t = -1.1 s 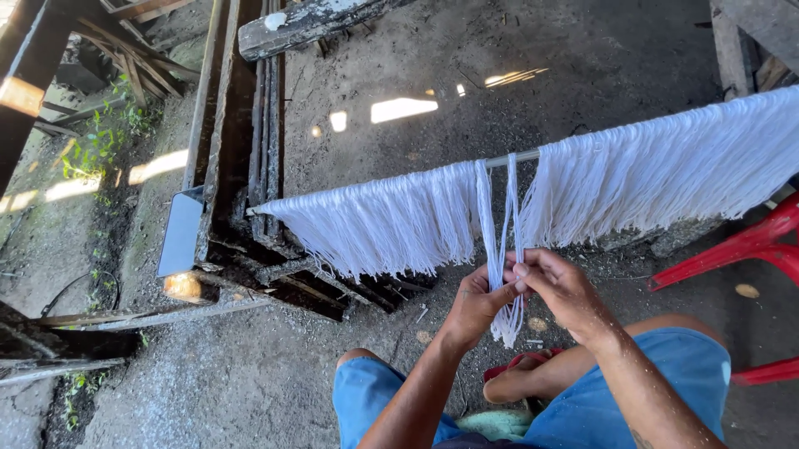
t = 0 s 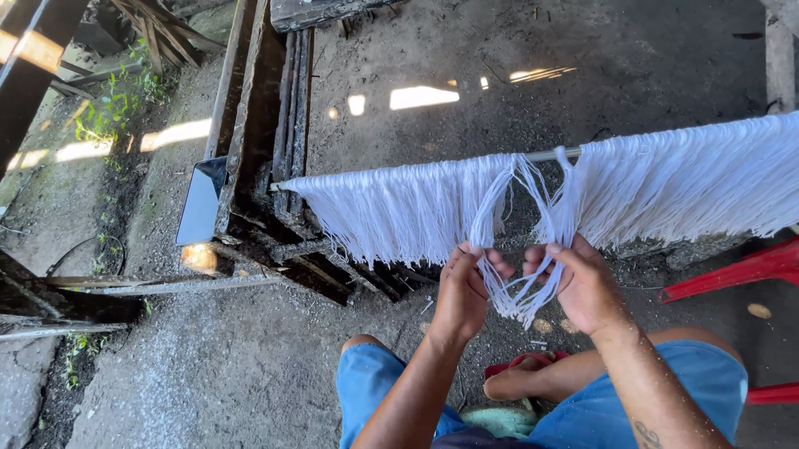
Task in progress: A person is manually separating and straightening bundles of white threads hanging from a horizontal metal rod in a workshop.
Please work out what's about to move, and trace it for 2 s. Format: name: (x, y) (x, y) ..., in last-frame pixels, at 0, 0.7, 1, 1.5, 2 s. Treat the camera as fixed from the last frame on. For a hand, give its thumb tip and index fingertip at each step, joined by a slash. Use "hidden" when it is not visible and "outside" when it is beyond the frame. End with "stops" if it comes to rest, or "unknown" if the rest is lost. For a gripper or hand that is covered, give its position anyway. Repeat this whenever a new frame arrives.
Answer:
bundle of white threads: (482, 234) (482, 241) (503, 247) (497, 206) (495, 206)
bundle of white threads: (564, 231) (576, 234) (562, 222) (599, 224) hidden
left hand: (479, 248)/(481, 249) (480, 264)/(481, 265) (503, 293)/(503, 299) (487, 275)/(492, 273) (485, 170)/(491, 157)
right hand: (549, 244)/(545, 244) (557, 253)/(552, 256) (556, 234)/(544, 234) (616, 276)/(614, 299) (499, 182)/(500, 177)

